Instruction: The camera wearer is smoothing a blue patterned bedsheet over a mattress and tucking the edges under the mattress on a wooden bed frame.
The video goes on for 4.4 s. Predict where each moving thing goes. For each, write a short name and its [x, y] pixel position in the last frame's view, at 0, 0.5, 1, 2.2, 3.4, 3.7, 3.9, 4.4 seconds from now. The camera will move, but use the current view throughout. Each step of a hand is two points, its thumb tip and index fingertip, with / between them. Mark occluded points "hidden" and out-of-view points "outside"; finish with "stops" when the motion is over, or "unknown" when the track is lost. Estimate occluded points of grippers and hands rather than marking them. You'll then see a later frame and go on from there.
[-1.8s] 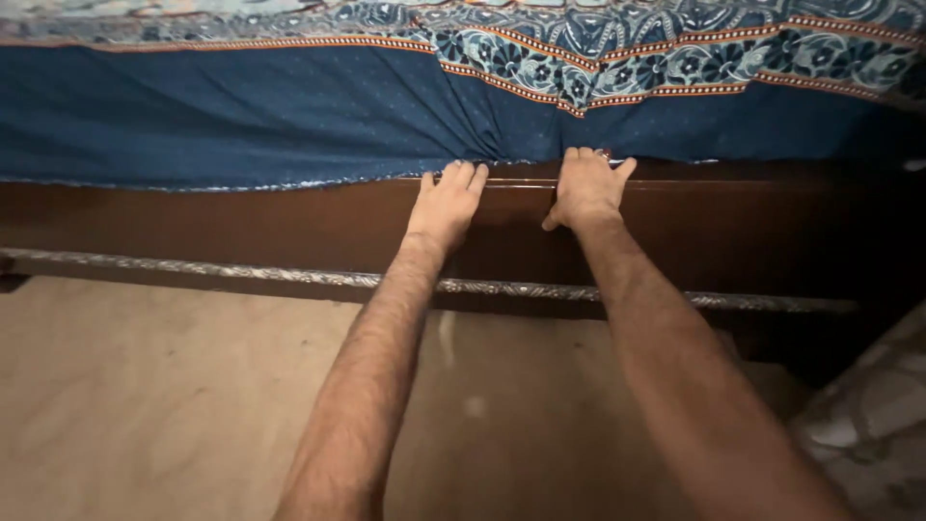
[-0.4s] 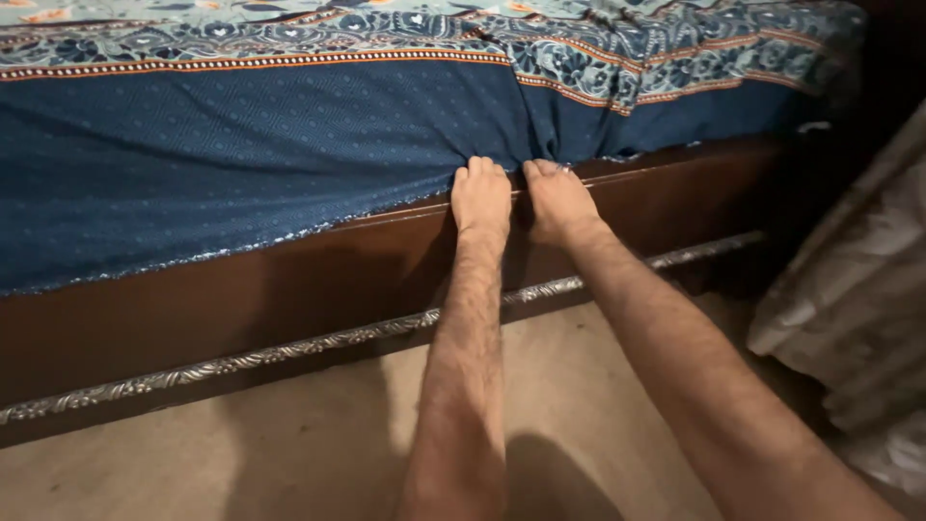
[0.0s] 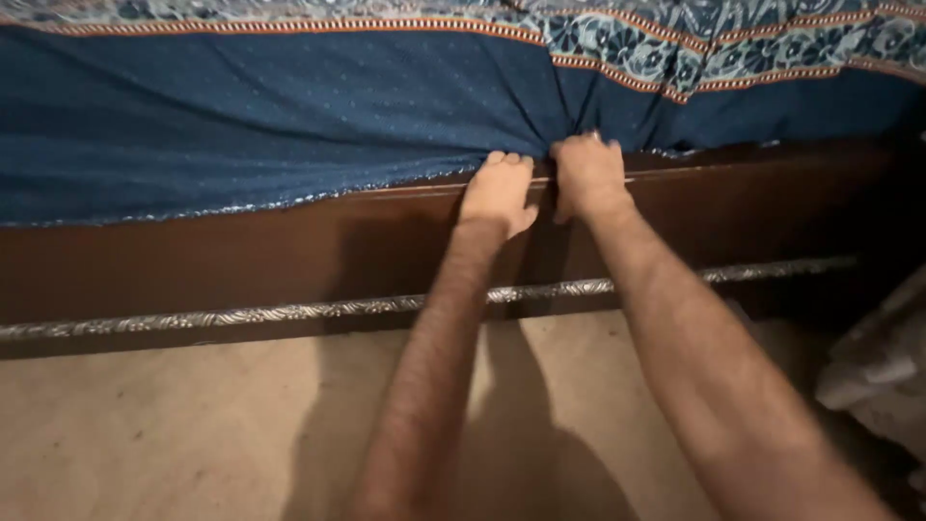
blue patterned bedsheet: [420, 87] [385, 87] [428, 80] [395, 80] [476, 87] [500, 92] [501, 93] [477, 107]
left hand: [529, 207]/[525, 172] [486, 146]/[497, 113] [524, 158]/[517, 156] [454, 165]/[429, 170] [566, 214]/[584, 182] [580, 228]/[584, 175] [577, 236]/[577, 172] [577, 239]/[578, 178]
right hand: [563, 225]/[560, 177] [531, 226]/[537, 154] [535, 166]/[582, 112] [459, 207]/[509, 161] [623, 230]/[649, 161] [633, 234]/[660, 152] [621, 248]/[668, 149] [603, 196]/[652, 171]

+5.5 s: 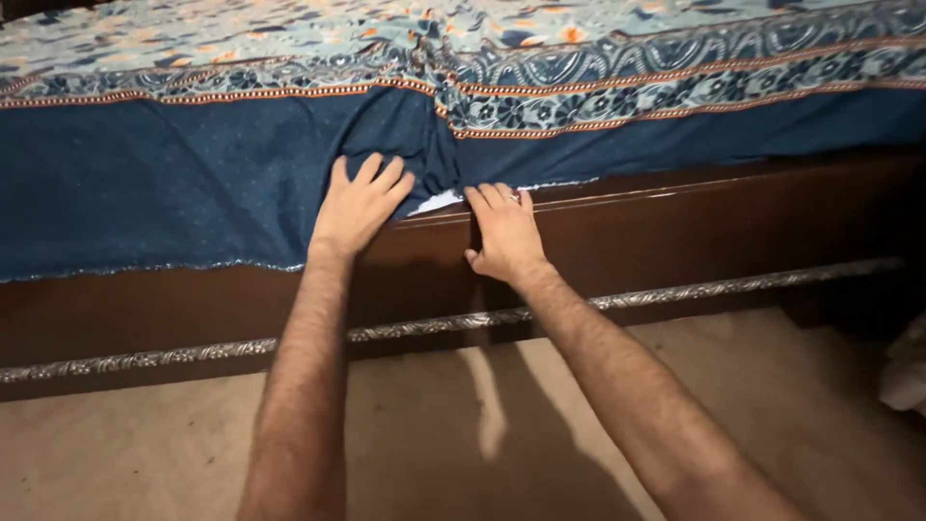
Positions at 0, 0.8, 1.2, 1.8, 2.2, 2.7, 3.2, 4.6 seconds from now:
blue patterned bedsheet: [420, 101] [405, 104] [381, 105] [289, 96] [297, 94] [367, 82] [419, 85] [420, 108]
left hand: [392, 197]/[405, 175] [299, 51]/[304, 29] [201, 79]/[198, 84] [240, 152]/[239, 82] [224, 154]/[203, 107] [464, 192]/[452, 194] [481, 211]/[456, 200] [497, 242]/[495, 209]
right hand: [468, 258]/[468, 188] [452, 261]/[467, 189] [442, 268]/[450, 175] [447, 252]/[456, 165] [473, 248]/[494, 177] [494, 242]/[502, 182] [490, 263]/[509, 192] [564, 268]/[587, 199]

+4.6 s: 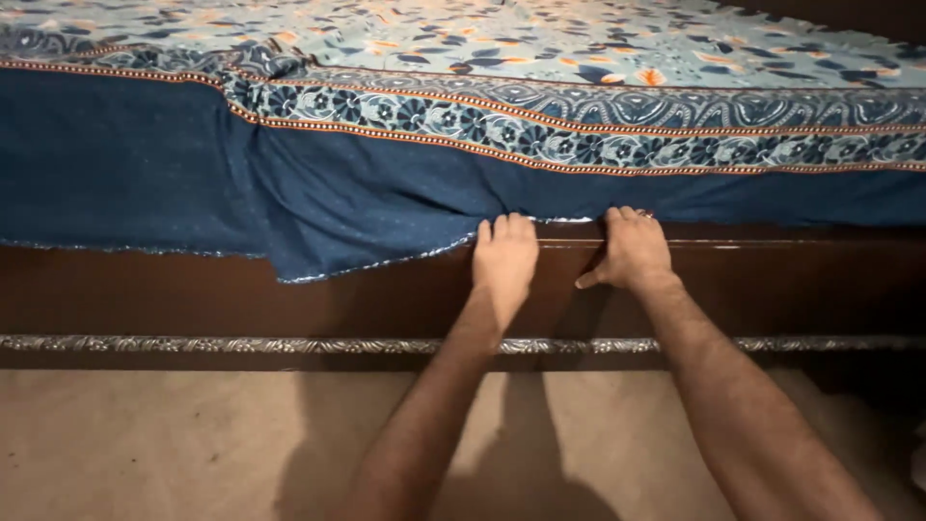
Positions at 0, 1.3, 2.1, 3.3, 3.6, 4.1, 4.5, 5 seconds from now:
blue patterned bedsheet: [463, 123] [424, 117] [336, 96] [261, 92] [257, 94] [264, 91] [279, 101] [269, 101]
left hand: [520, 255]/[522, 224] [488, 248]/[503, 221] [409, 247]/[400, 208] [255, 195]/[259, 201] [326, 216]/[336, 205] [309, 246]/[282, 213] [346, 249]/[347, 212] [335, 269]/[330, 202]
right hand: [582, 287]/[610, 224] [533, 271]/[545, 206] [541, 266]/[563, 205] [362, 259]/[375, 207] [365, 280]/[371, 194] [352, 273]/[395, 224] [359, 276]/[391, 224] [341, 264]/[360, 206]

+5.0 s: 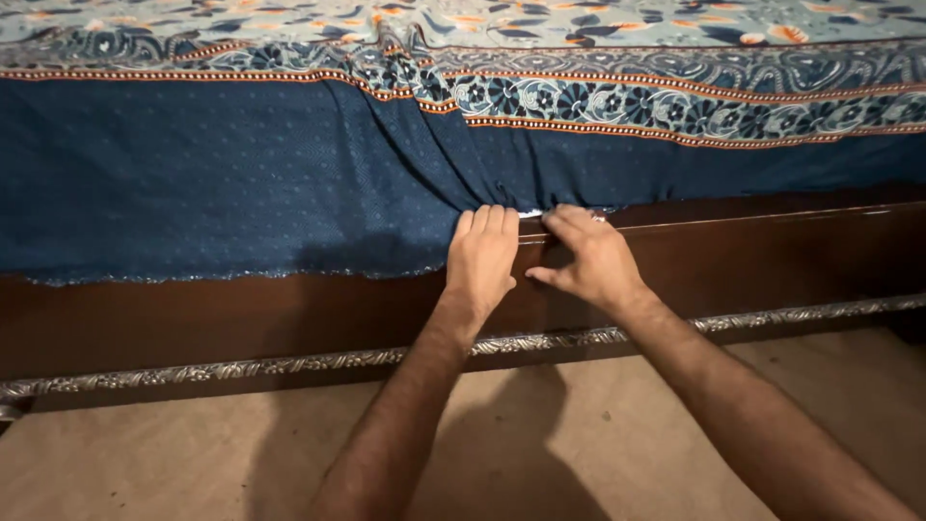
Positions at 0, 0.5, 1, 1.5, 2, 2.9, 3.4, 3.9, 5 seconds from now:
blue patterned bedsheet: [449, 109] [455, 103] [406, 91] [391, 84] [394, 88] [434, 108] [395, 79] [411, 74] [282, 83]
left hand: [510, 280]/[511, 211] [523, 273]/[523, 218] [423, 239]/[420, 224] [321, 183]/[285, 205] [248, 215]/[235, 221] [464, 283]/[436, 226] [452, 278]/[418, 208] [442, 217]/[439, 198] [316, 196]/[310, 192]
right hand: [531, 276]/[549, 214] [541, 277]/[560, 225] [547, 268]/[567, 232] [542, 262]/[571, 236] [376, 186]/[384, 187] [507, 281]/[509, 214] [488, 269]/[488, 210] [465, 256]/[458, 212] [441, 251]/[446, 182]

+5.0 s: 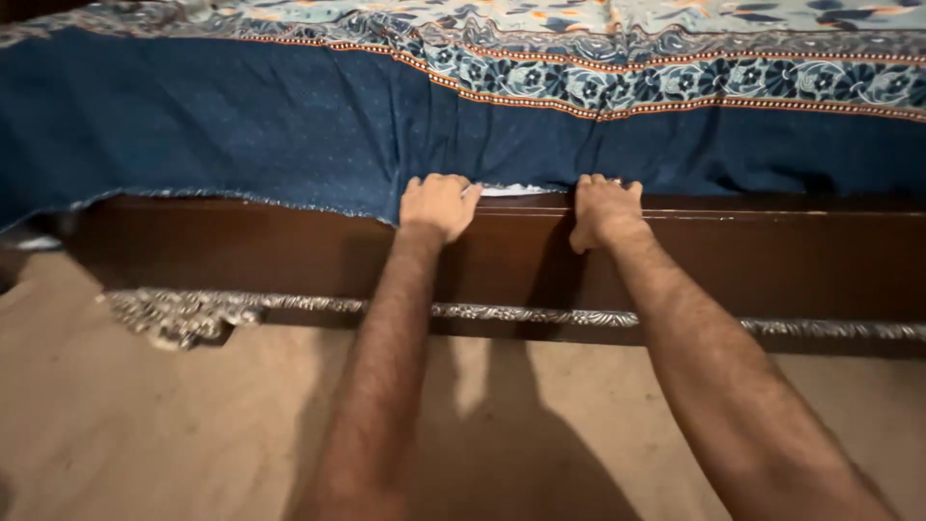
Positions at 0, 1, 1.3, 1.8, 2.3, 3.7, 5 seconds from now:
blue patterned bedsheet: [463, 94] [441, 85] [463, 92] [468, 84] [481, 70] [478, 66] [477, 75]
left hand: [474, 194]/[466, 189] [477, 201]/[474, 197] [472, 210]/[475, 202] [478, 199]/[487, 199] [518, 208]/[514, 192] [463, 39]/[455, 44] [313, 29]/[301, 46]
right hand: [580, 252]/[588, 190] [568, 243]/[588, 207] [566, 257]/[587, 221] [548, 226]/[531, 176] [528, 246]/[549, 199] [553, 35]/outside [556, 42]/[563, 45]

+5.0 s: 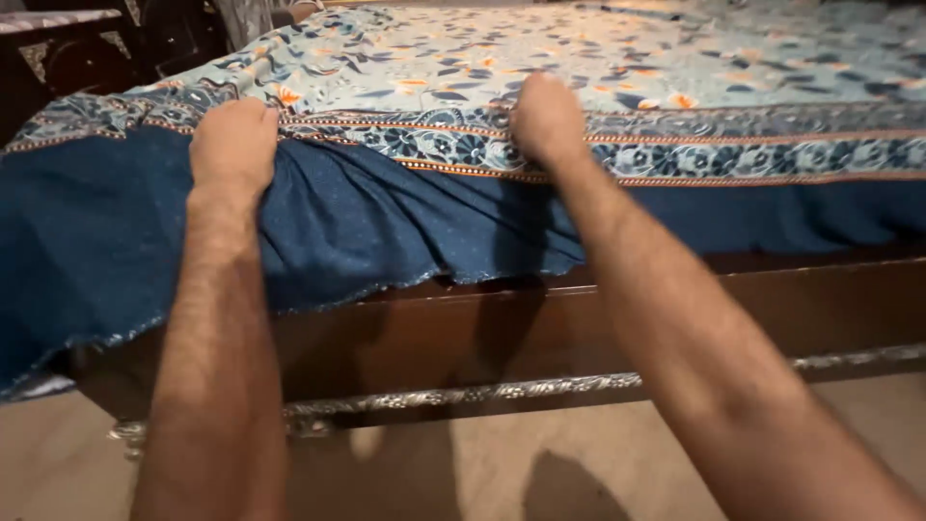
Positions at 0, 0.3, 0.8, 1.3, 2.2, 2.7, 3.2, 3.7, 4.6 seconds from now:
blue patterned bedsheet: [449, 145] [427, 138] [438, 135] [446, 140] [445, 144] [451, 151] [437, 139] [431, 130] [439, 125]
left hand: [274, 112]/[262, 128] [340, 173]/[336, 126] [415, 241]/[411, 241] [459, 287]/[461, 279] [495, 316]/[501, 281] [485, 316]/[485, 261] [494, 308]/[498, 255] [449, 285]/[443, 249] [448, 271]/[450, 225]
right hand: [524, 110]/[530, 112] [474, 197]/[478, 133] [491, 260]/[483, 237] [470, 313]/[503, 273] [511, 325]/[524, 271] [529, 301]/[524, 272] [522, 296]/[519, 259] [513, 288]/[516, 250] [512, 272]/[518, 228]

